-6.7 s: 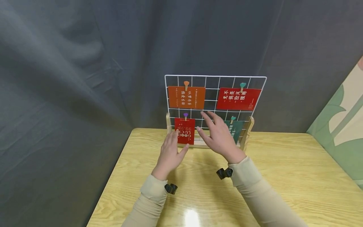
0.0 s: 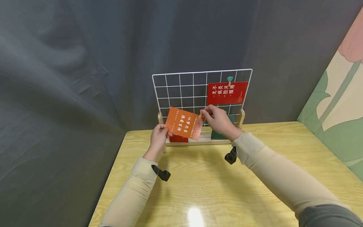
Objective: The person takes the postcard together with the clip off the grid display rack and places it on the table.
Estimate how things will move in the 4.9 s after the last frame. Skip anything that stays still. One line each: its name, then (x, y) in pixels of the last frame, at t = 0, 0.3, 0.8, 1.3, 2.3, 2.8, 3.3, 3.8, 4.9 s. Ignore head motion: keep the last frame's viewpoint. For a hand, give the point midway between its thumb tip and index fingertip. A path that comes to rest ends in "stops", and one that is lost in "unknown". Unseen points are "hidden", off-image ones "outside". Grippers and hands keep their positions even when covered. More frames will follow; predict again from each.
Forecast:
orange postcard: (184, 124) (183, 130) (183, 141) (181, 151) (184, 167) (182, 170) (182, 170) stops
wooden clip with orange heart: (201, 115) (203, 122) (208, 130) (210, 142) (214, 159) (215, 161) stops
left hand: (171, 127) (170, 133) (170, 143) (168, 151) (170, 162) (170, 164) stops
right hand: (206, 113) (209, 121) (213, 130) (215, 141) (219, 155) (218, 158) (219, 160) stops

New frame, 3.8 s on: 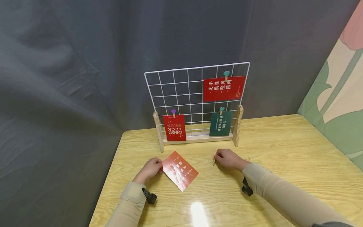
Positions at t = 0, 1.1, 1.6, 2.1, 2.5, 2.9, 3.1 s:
left hand: (166, 165) (165, 164) (170, 156) (179, 145) (185, 130) (191, 124) (194, 122)
right hand: (219, 158) (221, 158) (222, 155) (222, 141) (226, 126) (231, 112) (233, 107)

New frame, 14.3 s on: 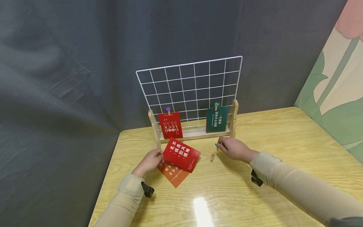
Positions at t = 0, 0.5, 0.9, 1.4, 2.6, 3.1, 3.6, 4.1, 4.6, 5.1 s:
red postcard with Chinese text: (181, 155) (180, 159) (180, 160) (180, 162) stops
wooden clip with teal heart: (217, 146) (217, 150) (217, 152) (217, 155) (219, 156) stops
left hand: (167, 157) (166, 161) (165, 163) (165, 165) (167, 165) (168, 165) (168, 165) (167, 165) (166, 154) (167, 142)
right hand: (222, 147) (221, 150) (222, 152) (222, 154) (223, 156) (223, 156) (223, 156) (222, 156) (214, 148) (197, 137)

